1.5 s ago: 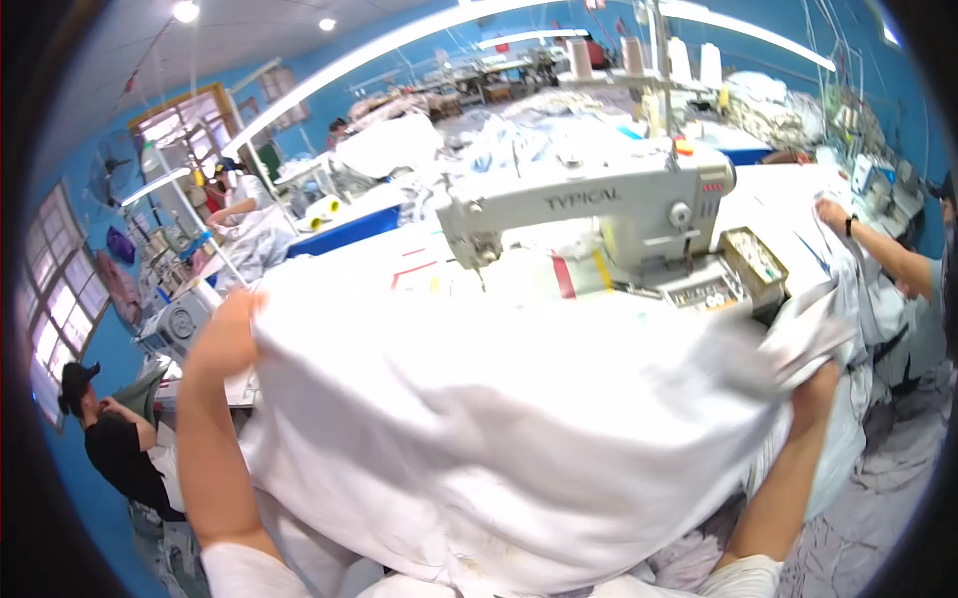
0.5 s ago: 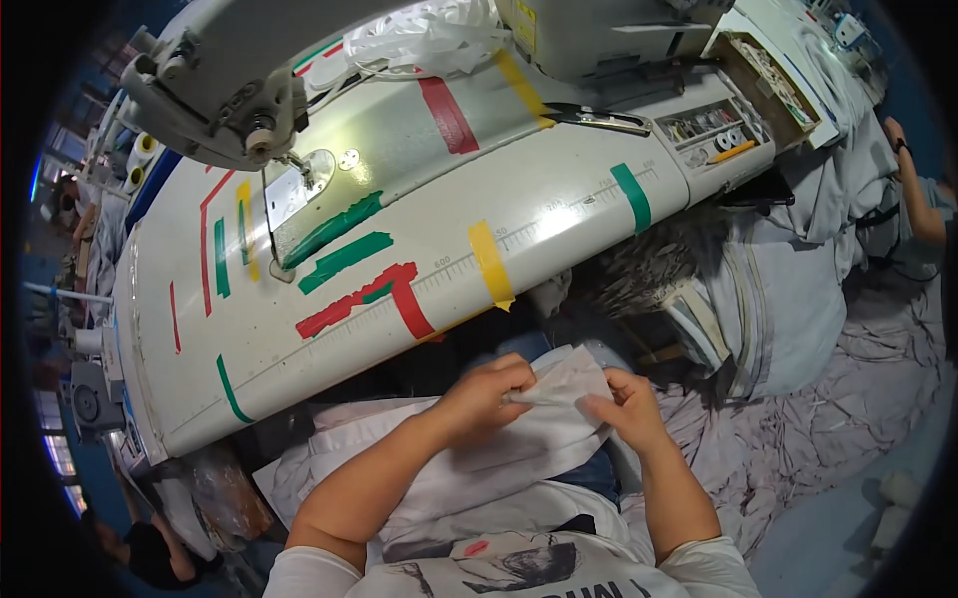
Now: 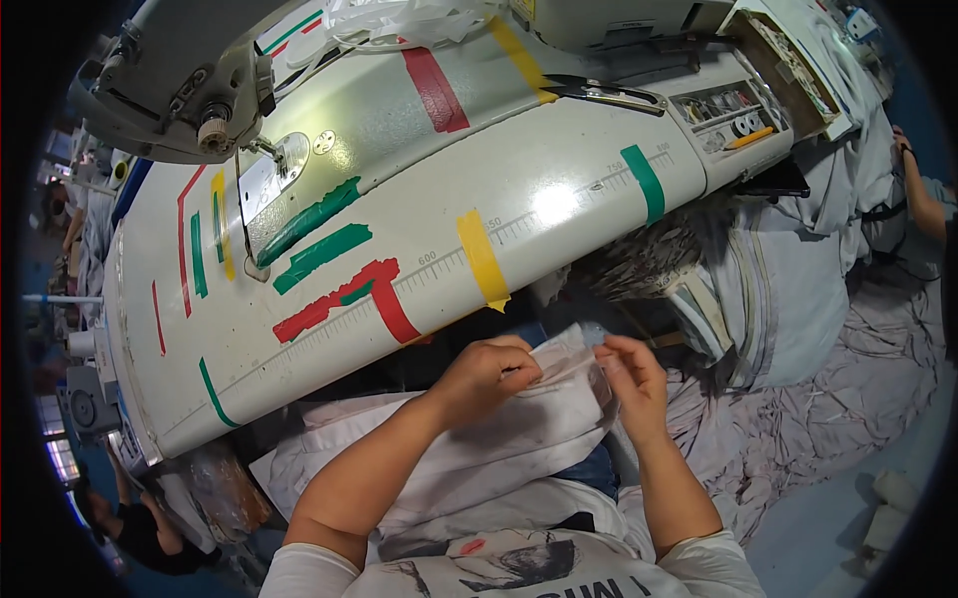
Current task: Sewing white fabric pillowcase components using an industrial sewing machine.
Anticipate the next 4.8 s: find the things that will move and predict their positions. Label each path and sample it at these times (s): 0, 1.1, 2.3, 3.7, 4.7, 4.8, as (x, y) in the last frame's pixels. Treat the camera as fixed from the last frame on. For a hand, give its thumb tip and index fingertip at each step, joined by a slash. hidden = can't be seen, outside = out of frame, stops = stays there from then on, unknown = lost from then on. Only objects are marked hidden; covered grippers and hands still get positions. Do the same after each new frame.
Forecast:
white and pale pink pillowcase: (486, 448) (477, 469) (423, 490) (320, 430) (316, 414) (321, 414)
left hand: (534, 395)/(543, 381) (505, 407)/(519, 388) (401, 515)/(396, 502) (211, 413)/(213, 420) (230, 395)/(228, 401) (225, 395)/(222, 401)
right hand: (601, 372)/(596, 354) (550, 408)/(554, 396) (685, 467)/(707, 444) (509, 291)/(539, 287) (538, 281)/(571, 277) (523, 288)/(557, 282)

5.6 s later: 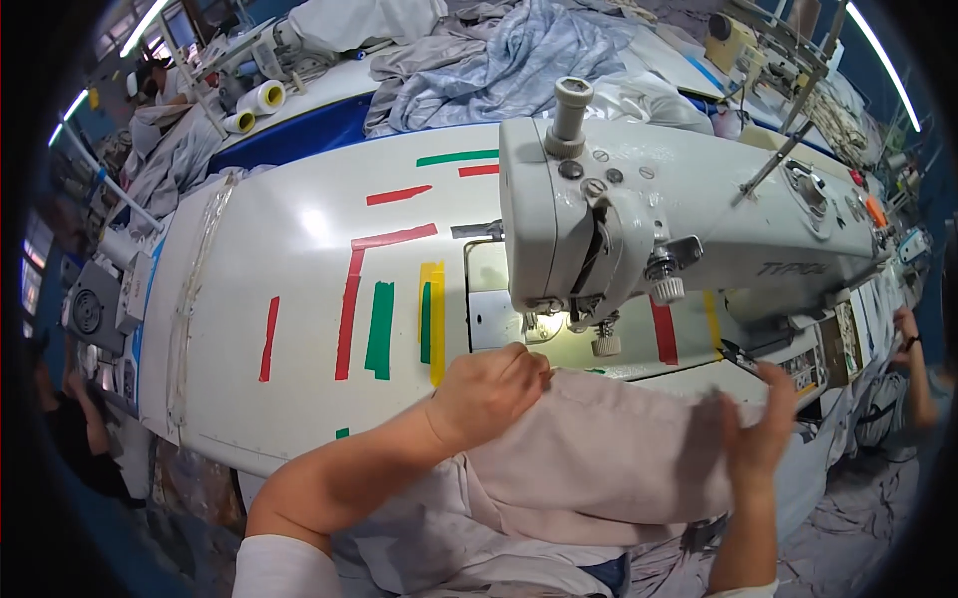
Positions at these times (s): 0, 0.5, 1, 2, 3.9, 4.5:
white and pale pink pillowcase: (576, 463) (543, 448) (539, 437) (544, 444) (471, 470) (368, 488)
left hand: (544, 369)/(539, 370) (518, 353)/(513, 345) (512, 332)/(506, 328) (521, 406)/(521, 368) (400, 360)/(393, 373) (54, 203)/(62, 191)
right hand: (736, 388)/(762, 365) (569, 375)/(564, 361) (581, 330)/(592, 277) (665, 322)/(660, 268) (433, 535)/(434, 516) (741, 513)/(747, 506)

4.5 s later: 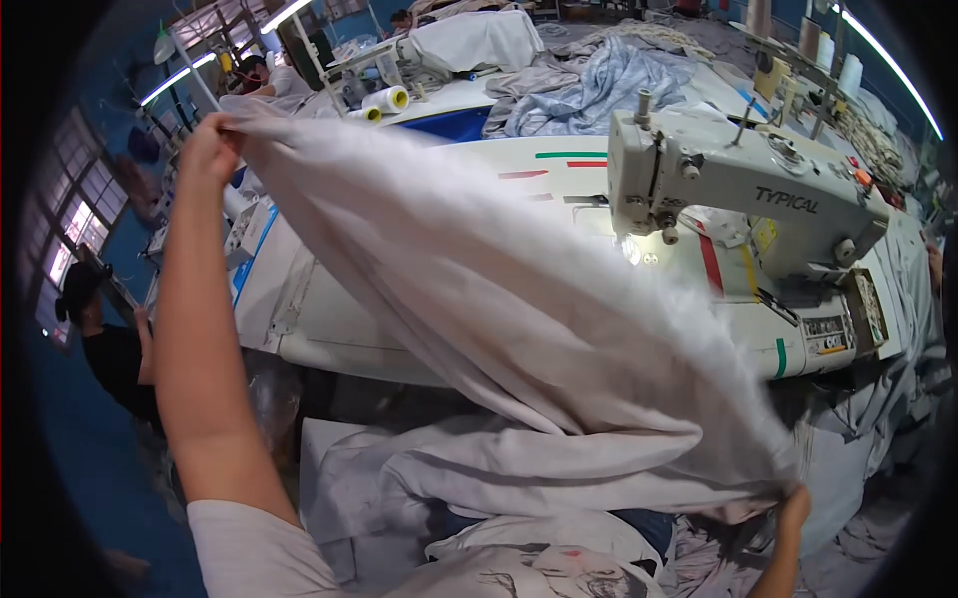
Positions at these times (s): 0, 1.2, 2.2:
white and pale pink pillowcase: (509, 321) (500, 336) (512, 387)
left hand: (220, 110)/(231, 105) (283, 82)/(296, 88) (258, 137)/(255, 150)
right hand: (784, 490)/(790, 483) (662, 423)/(662, 417) (653, 449)/(660, 447)

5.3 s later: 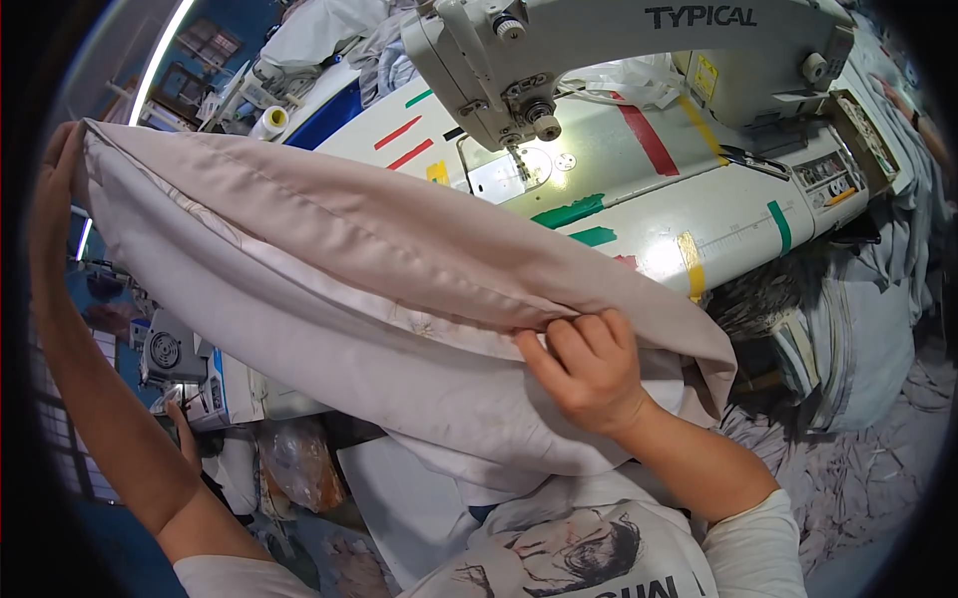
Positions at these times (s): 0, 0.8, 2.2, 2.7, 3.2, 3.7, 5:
white and pale pink pillowcase: (412, 306) (443, 345) (480, 355) (423, 257) (341, 371) (433, 390) (429, 349)
left hand: (78, 134)/(88, 126) (138, 230)/(147, 242) (602, 367)/(623, 320) unknown
right hand: (555, 352)/(536, 324) (709, 350)/(710, 343) (654, 377)/(663, 377) (516, 189)/(548, 177) (789, 233)/(789, 216) (513, 348)/(539, 312) (560, 333)/(557, 322)

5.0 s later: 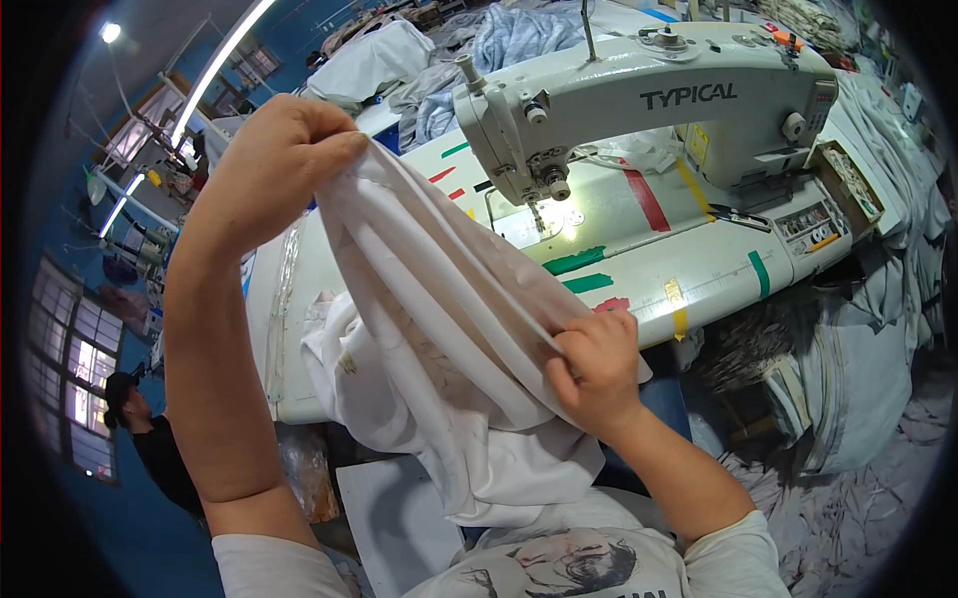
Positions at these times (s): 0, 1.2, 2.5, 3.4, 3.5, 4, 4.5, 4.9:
white and pale pink pillowcase: (457, 351) (526, 355) (484, 432) (495, 396) (507, 392) (512, 387) (507, 385) (493, 394)
left hand: (350, 150)/(340, 167) (432, 270)/(424, 284) (426, 386)/(424, 384) (419, 383)/(410, 384) (416, 384)/(407, 385) (408, 389)/(400, 390) stops
right hand: (561, 356)/(559, 345) (737, 344)/(749, 343) (722, 311)/(738, 304) (699, 312)/(712, 298) (696, 317)/(710, 301) (686, 317)/(701, 301) (682, 315)/(701, 296) (689, 317)/(709, 295)

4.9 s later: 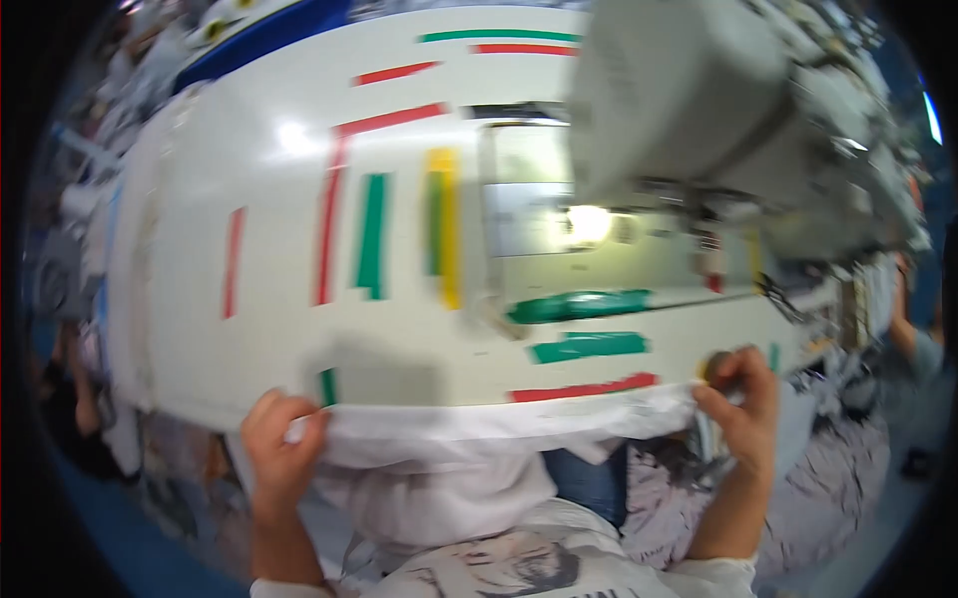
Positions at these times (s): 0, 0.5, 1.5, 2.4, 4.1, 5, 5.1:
white and pale pink pillowcase: (457, 463) (431, 473) (422, 469) (423, 472) (542, 380) stops
left hand: (319, 413)/(311, 418) (343, 413)/(326, 414) (329, 423)/(326, 422) (339, 408)/(330, 405) (537, 252)/(531, 235) (523, 272)/(547, 237) (523, 271)/(547, 237)
right hand: (697, 393)/(727, 379) (706, 387)/(735, 371) (706, 383)/(734, 368) (705, 381)/(734, 368) (635, 252)/(649, 190) (643, 239)/(659, 193) (643, 240)/(658, 194)

